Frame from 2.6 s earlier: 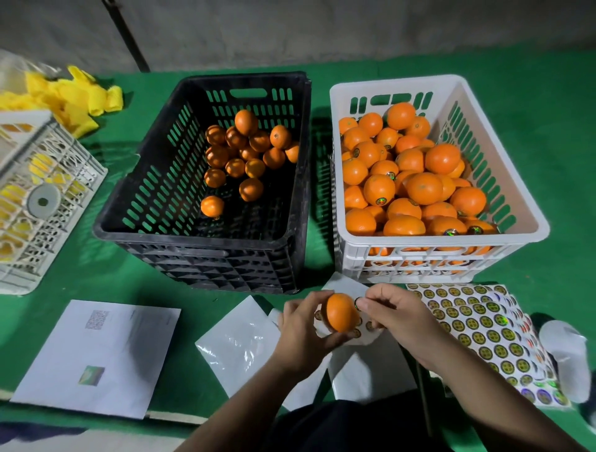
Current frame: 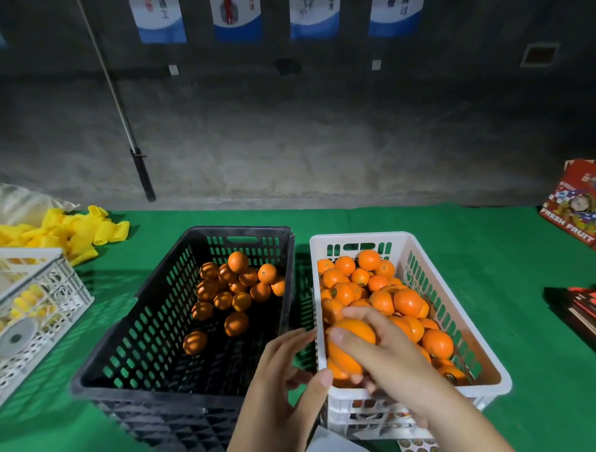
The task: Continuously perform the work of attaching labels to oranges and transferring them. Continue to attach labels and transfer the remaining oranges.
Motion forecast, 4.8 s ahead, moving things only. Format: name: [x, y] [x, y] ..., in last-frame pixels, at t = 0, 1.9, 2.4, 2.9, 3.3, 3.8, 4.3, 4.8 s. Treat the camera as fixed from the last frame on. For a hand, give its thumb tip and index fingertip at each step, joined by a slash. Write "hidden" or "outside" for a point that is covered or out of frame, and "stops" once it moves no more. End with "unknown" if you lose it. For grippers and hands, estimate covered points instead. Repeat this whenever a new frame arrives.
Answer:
orange: [236, 323] [266, 295] [296, 397] outside stops
small white sheet with a few round stickers: [333, 443] [333, 443] [333, 443] [333, 443] outside outside stops

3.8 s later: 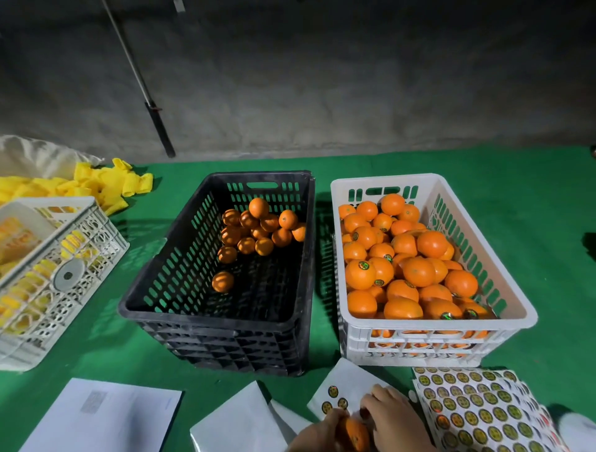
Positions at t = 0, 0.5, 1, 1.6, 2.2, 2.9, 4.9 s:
orange: [353, 434] [355, 433] [353, 433] [353, 431] [353, 431] [354, 431] [356, 180]
left hand: [340, 416]/[343, 408] [339, 405]/[336, 398] outside/[350, 414] outside/[348, 414] [364, 437]/[344, 393] [376, 451]/[349, 405] [404, 221]/[331, 87]
right hand: [377, 416]/[360, 406] [363, 415]/[359, 405] [364, 413]/[360, 404] [365, 412]/[361, 404] [362, 411]/[363, 410] [362, 407]/[361, 404] [455, 93]/[384, 49]

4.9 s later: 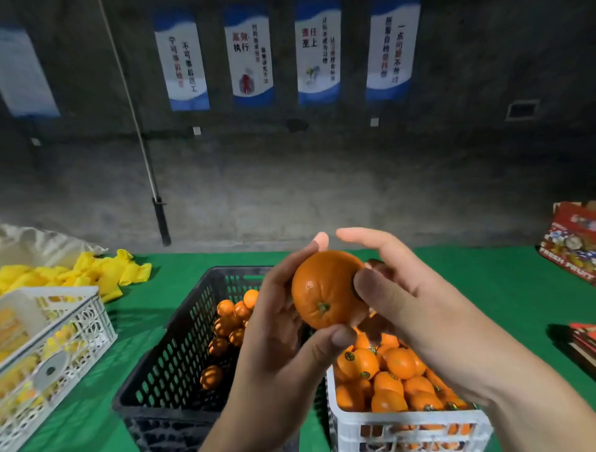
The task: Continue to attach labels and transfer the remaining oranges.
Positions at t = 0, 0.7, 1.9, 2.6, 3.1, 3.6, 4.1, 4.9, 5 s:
orange: [331, 290] [343, 301] [375, 372] stops
orange: [211, 377] [211, 377] [209, 372] [239, 370] [270, 367] outside outside stops
left hand: [346, 321]/[313, 248] [331, 283]/[344, 260] [242, 370]/[242, 353] unknown
right hand: [356, 272]/[335, 239] [332, 289]/[308, 264] [311, 381]/[311, 350] [312, 381]/[312, 347] [316, 382]/[317, 354] outside outside outside outside

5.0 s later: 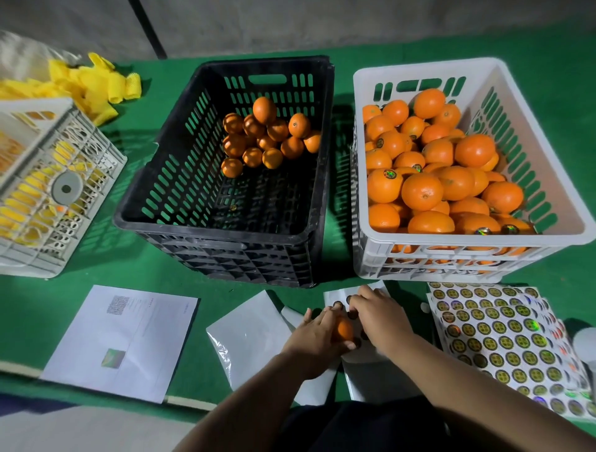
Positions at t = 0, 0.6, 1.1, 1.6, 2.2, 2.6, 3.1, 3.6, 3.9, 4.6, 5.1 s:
orange: [385, 185] [385, 185] [385, 185] [385, 185] [385, 185] [385, 185] [385, 185] [385, 185] [385, 185] [379, 184] [403, 137]
orange: [344, 328] [344, 329] [344, 330] [340, 315] [353, 308] [369, 293] [378, 293] [479, 133] hidden hidden hidden
small white sheet with a few round stickers: [356, 310] [357, 313] [358, 315] [362, 304] [367, 337] stops
left hand: [357, 339]/[341, 311] [357, 339]/[341, 304] [358, 339]/[341, 305] [357, 329]/[340, 298] [368, 322]/[350, 288] [383, 308]/[366, 263] [395, 316]/[380, 263] [399, 243]/[397, 224] [407, 252]/[406, 233] [406, 299]/[395, 261] [391, 264]/[391, 256]
right hand: [364, 319]/[354, 310] [366, 331]/[359, 317] [367, 317]/[367, 317] [367, 306]/[369, 308] [351, 302]/[363, 301] [360, 278]/[345, 275] [364, 285]/[352, 276] [471, 120]/[503, 107] [405, 204]/[419, 162] [377, 202]/[367, 166] [395, 147]/[411, 105]

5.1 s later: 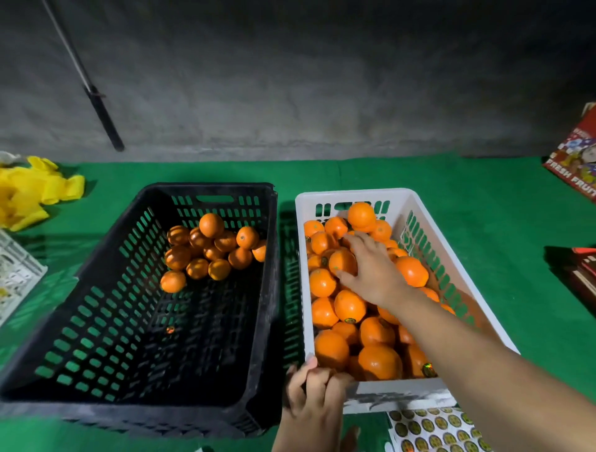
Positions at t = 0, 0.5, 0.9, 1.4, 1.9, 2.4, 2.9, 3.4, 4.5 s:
left hand: [345, 414]/[344, 403] outside/[351, 391] [362, 433]/[350, 375] [348, 429]/[348, 371] [350, 431]/[349, 377] [287, 367]/[295, 363] [204, 287]/[204, 273] [219, 250]/[223, 221] [204, 271]/[193, 278]
right hand: [337, 272]/[347, 233] [345, 242]/[360, 203] [353, 309]/[355, 272] [366, 372]/[377, 358] [365, 261]/[383, 239] [266, 293]/[267, 264] [215, 309]/[223, 267] [211, 308]/[224, 265] [220, 250]/[229, 250]

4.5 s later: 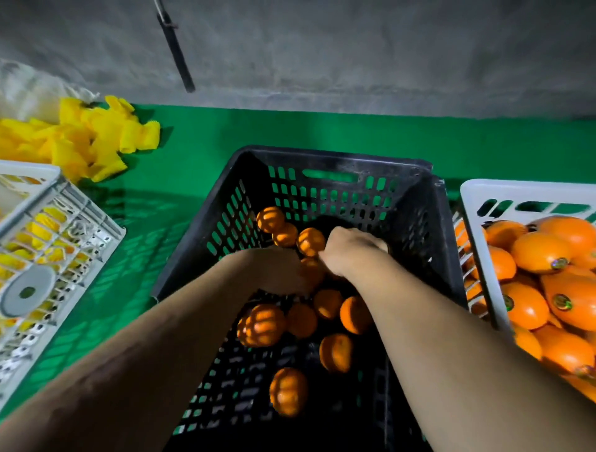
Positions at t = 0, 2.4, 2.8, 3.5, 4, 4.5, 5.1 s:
left hand: [309, 280]/[293, 286] [325, 451]/[322, 425] outside outside outside outside outside
right hand: [330, 250]/[340, 250] outside outside outside outside outside outside

